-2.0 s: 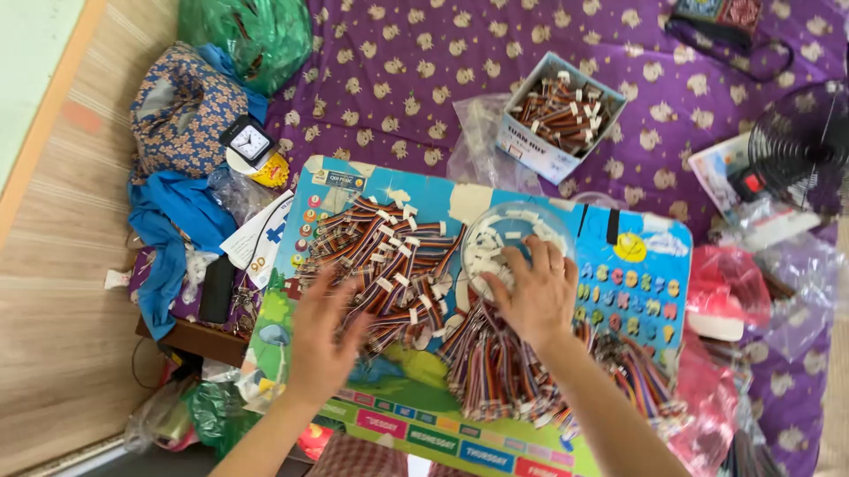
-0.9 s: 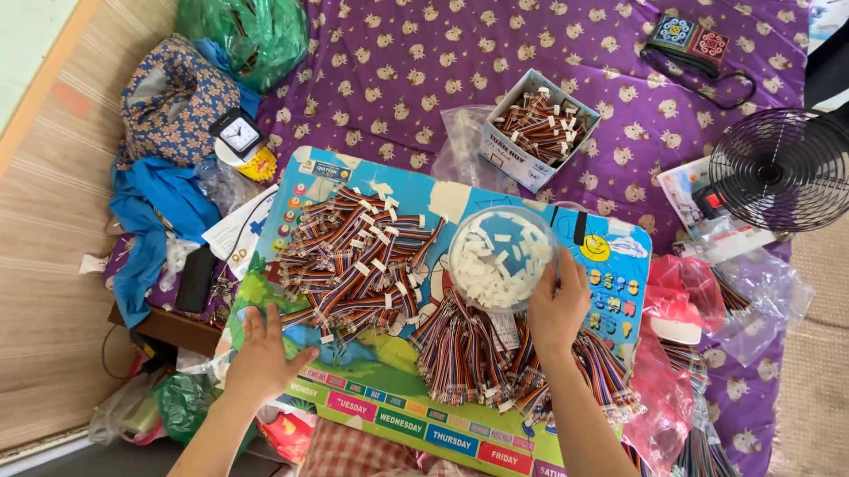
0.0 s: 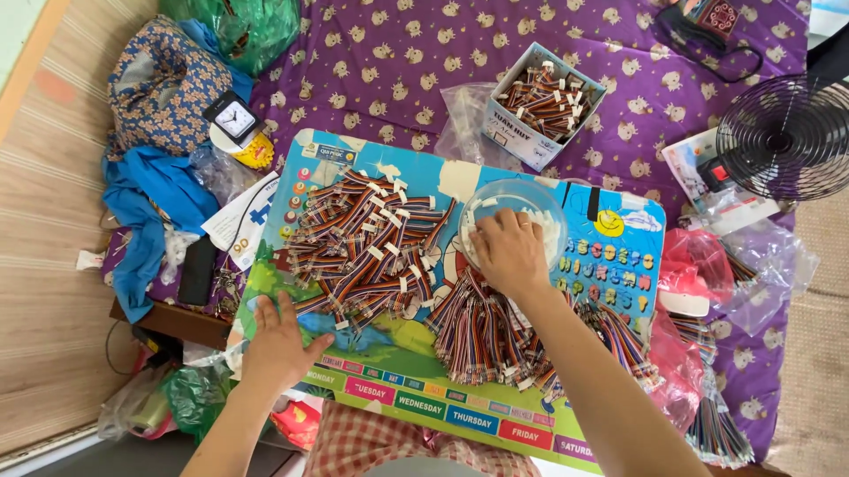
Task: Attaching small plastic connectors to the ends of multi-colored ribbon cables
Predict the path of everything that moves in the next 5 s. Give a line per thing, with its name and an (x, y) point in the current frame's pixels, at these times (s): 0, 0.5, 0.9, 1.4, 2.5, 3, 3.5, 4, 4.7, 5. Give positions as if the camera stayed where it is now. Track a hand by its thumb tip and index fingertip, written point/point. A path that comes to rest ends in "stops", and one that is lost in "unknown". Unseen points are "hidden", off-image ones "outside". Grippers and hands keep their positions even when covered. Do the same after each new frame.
multi-colored ribbon cable: hidden hidden hidden hidden hidden hidden hidden hidden (608, 356) (600, 325)
left hand: (332, 334)/(279, 292) (336, 338)/(281, 294) (338, 339)/(281, 294) (319, 330)/(312, 308) (440, 399)/(447, 381) unknown
right hand: (474, 232)/(482, 230) (487, 201)/(493, 202) (569, 208)/(553, 202) (538, 323)/(537, 320) (543, 340)/(536, 341) (531, 339)/(533, 332) (526, 342)/(530, 331) (555, 335)/(560, 325) (607, 364)/(603, 368) (616, 360)/(613, 361)

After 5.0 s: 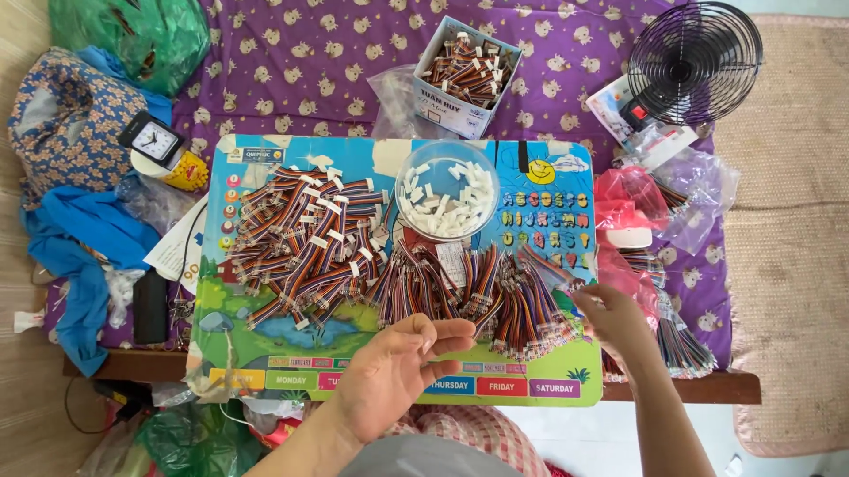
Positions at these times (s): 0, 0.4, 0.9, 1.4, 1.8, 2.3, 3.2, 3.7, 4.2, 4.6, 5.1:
handful of white plastic connectors: hidden hidden (583, 312) (510, 365) (488, 366) (513, 351) (506, 354) (504, 358) (515, 377) (509, 381) (518, 390)
multi-colored ribbon cable: (549, 269) (529, 241) (541, 254) (455, 293) (430, 311) (434, 375) (436, 333) (419, 381) (387, 394) stops
small white plastic connector: hidden hidden hidden hidden hidden hidden hidden (453, 358) (457, 375) (452, 373) (459, 377)
left hand: (422, 343)/(421, 351) (425, 346)/(422, 354) (448, 342)/(460, 337) (465, 321)/(454, 333) (434, 297)/(452, 297) (464, 361)/(461, 383) (448, 336)/(455, 350) (450, 383)/(453, 399) (436, 388)/(434, 403) (433, 387)/(431, 401) (439, 391)/(428, 407)
right hand: (568, 298)/(567, 300) (549, 260)/(562, 239) (548, 285)/(546, 290) (471, 346)/(456, 354) (442, 359)/(438, 378) (471, 321)/(485, 363) (498, 317)/(451, 304) (466, 367)/(452, 355) (466, 382)/(451, 368) (462, 382)/(447, 366) (468, 384)/(454, 367)

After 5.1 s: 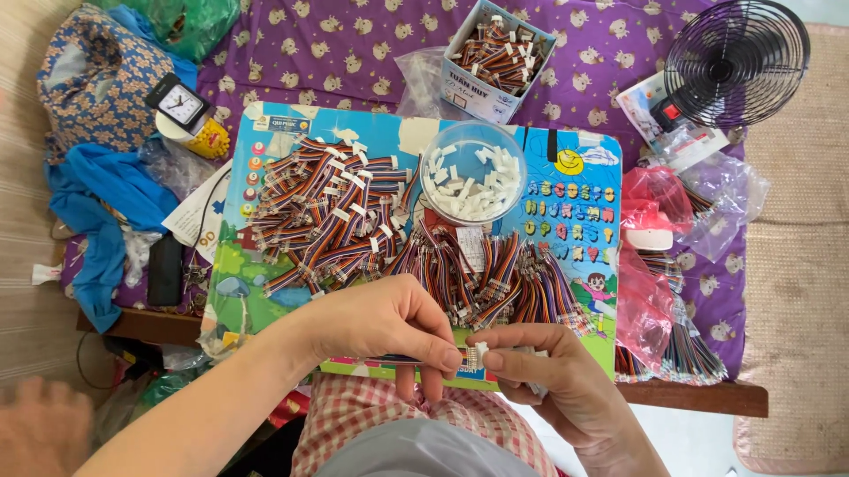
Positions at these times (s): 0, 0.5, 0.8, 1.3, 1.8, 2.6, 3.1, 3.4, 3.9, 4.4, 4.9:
handful of white plastic connectors: (536, 374) (537, 371) (539, 369) (538, 365) (527, 351) (518, 344) (505, 350) (537, 333) (575, 313) (539, 338) (555, 360)
multi-colored ribbon cable: (409, 358) (407, 357) (413, 361) (421, 364) (422, 351) (457, 327) (457, 330) (420, 263) (411, 178) stops
multi-colored ribbon cable: hidden hidden hidden hidden hidden hidden hidden hidden (555, 277) (502, 275) (479, 343)
small white plastic connector: (479, 354) (482, 352) (483, 354) (487, 353) (479, 347) (478, 324) (471, 333) (434, 255) (411, 151) stops
left hand: (461, 364)/(448, 379) (464, 361)/(456, 375) (467, 363)/(456, 377) (473, 365)/(459, 375) (466, 359)/(452, 370) (461, 336)/(443, 360) (455, 336)/(431, 365) (415, 264)/(408, 286) (426, 245)/(427, 216) (513, 308)/(526, 303) (511, 327)/(508, 337)
right hand: (485, 363)/(471, 345) (490, 360)/(476, 341) (491, 359)/(478, 341) (491, 359)/(481, 346) (485, 355)/(475, 342) (475, 339)/(473, 331) (464, 342)/(463, 335) (520, 307)/(511, 313) (558, 312)/(570, 309) (501, 317)/(512, 343) (525, 311)/(505, 307)

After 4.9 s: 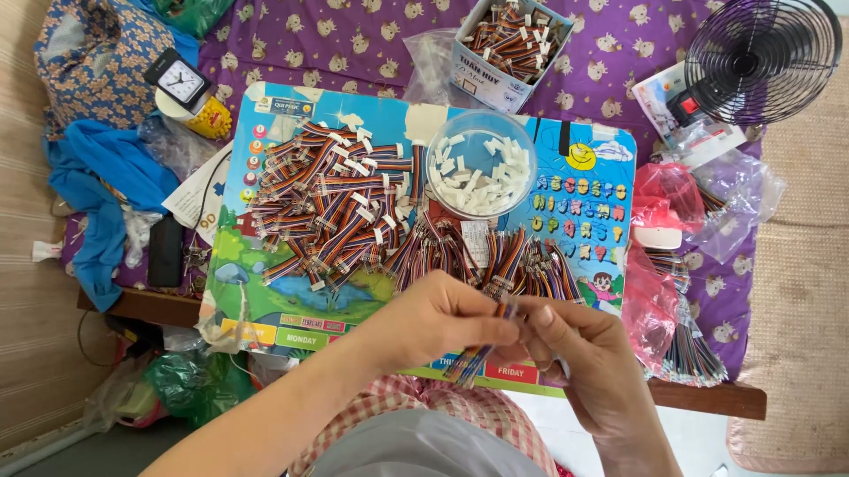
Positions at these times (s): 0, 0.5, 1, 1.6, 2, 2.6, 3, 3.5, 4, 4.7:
handful of white plastic connectors: (557, 367) (546, 362) (535, 357) (540, 379) (541, 381) (542, 387) (539, 381) (537, 356) (539, 371) (504, 369)
multi-colored ribbon cable: (480, 347) (462, 345) (479, 321) (471, 340) (419, 353) (460, 350) (467, 347) (469, 337) (439, 327) (441, 346)
small white plastic connector: hidden hidden (509, 318) (490, 337) (493, 345) (490, 349) (492, 348) (490, 336) (487, 337) (462, 352)
left hand: (514, 335)/(511, 344) (505, 325)/(507, 340) (491, 333)/(486, 354) (479, 352)/(468, 370) (476, 358)/(463, 373) (473, 365)/(458, 371) (474, 360)/(458, 371) (488, 352)/(466, 362) (475, 344)/(462, 365) (448, 355)/(421, 381)
right hand: (529, 316)/(508, 309) (511, 302)/(497, 305) (520, 310)/(505, 303) (495, 346)/(485, 334) (497, 356)/(486, 337) (500, 356)/(492, 342) (495, 356)/(495, 346) (488, 349)/(486, 338) (490, 343)/(484, 330) (459, 356)/(456, 349)

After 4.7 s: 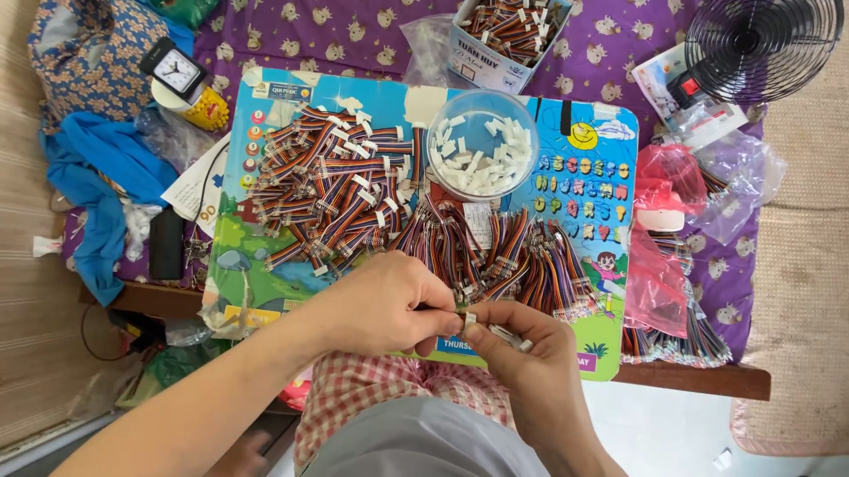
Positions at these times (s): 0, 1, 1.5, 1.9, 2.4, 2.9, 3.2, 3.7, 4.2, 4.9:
handful of white plastic connectors: (512, 338) (548, 346) (554, 353) (561, 360) (552, 350) (544, 341) (538, 345) (545, 346) (536, 320) (535, 323)
multi-colored ribbon cable: hidden (515, 256) (495, 277) (481, 341) (464, 349) (481, 315) (491, 325) (483, 322) (417, 306) (452, 312)
small white plastic connector: hidden hidden hidden hidden hidden hidden (506, 307) (498, 317) (487, 291) (486, 309)
left hand: (456, 323)/(429, 349) (517, 267)/(505, 281) (511, 294)/(522, 294) (517, 315)/(532, 319) (519, 321)/(521, 333) (493, 325)/(492, 349) (498, 333)/(499, 354) (495, 329)/(491, 347) (469, 301)/(468, 319) (469, 315)/(454, 331)
right hand: (466, 325)/(463, 320) (542, 300)/(528, 290) (490, 320)/(482, 326) (530, 314)/(510, 302) (519, 294)/(509, 302) (522, 304)/(507, 286) (513, 298)/(504, 288) (504, 328)/(494, 312) (498, 299)/(485, 283) (495, 317)/(484, 301)

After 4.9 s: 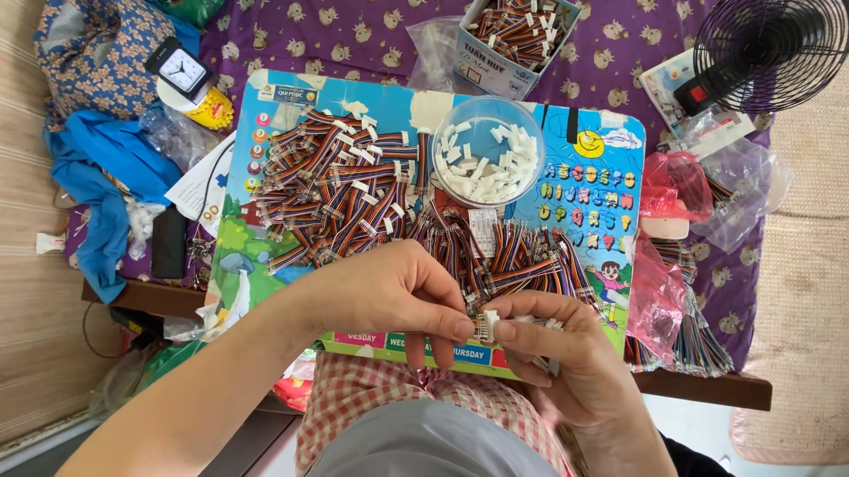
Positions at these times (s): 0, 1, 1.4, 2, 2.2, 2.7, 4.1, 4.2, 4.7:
handful of white plastic connectors: (540, 339) (534, 345) (531, 350) (529, 360) (525, 356) (526, 353) (525, 331) (529, 333) (534, 361)
multi-colored ribbon cable: (458, 329) (417, 343) (420, 352) (457, 360) (415, 355) (459, 351) (467, 319) (467, 322) (478, 310)
small white plastic connector: (491, 323) (483, 334) (482, 343) (480, 351) (477, 349) (481, 351) (485, 319) (486, 321) (495, 311)
left hand: (474, 333)/(459, 348) (466, 347)/(460, 359) (468, 354)/(452, 367) (468, 368)/(453, 378) (465, 359)/(454, 372) (470, 354)/(459, 367) (476, 329)/(463, 357) (472, 325)/(457, 352) (475, 305)/(477, 309)
right hand: (499, 332)/(489, 316) (492, 346)/(483, 327) (490, 351)/(484, 334) (488, 357)/(484, 344) (479, 356)/(478, 346) (483, 357)/(479, 345) (484, 327)/(482, 319) (486, 326)/(485, 318) (498, 317)/(497, 306)

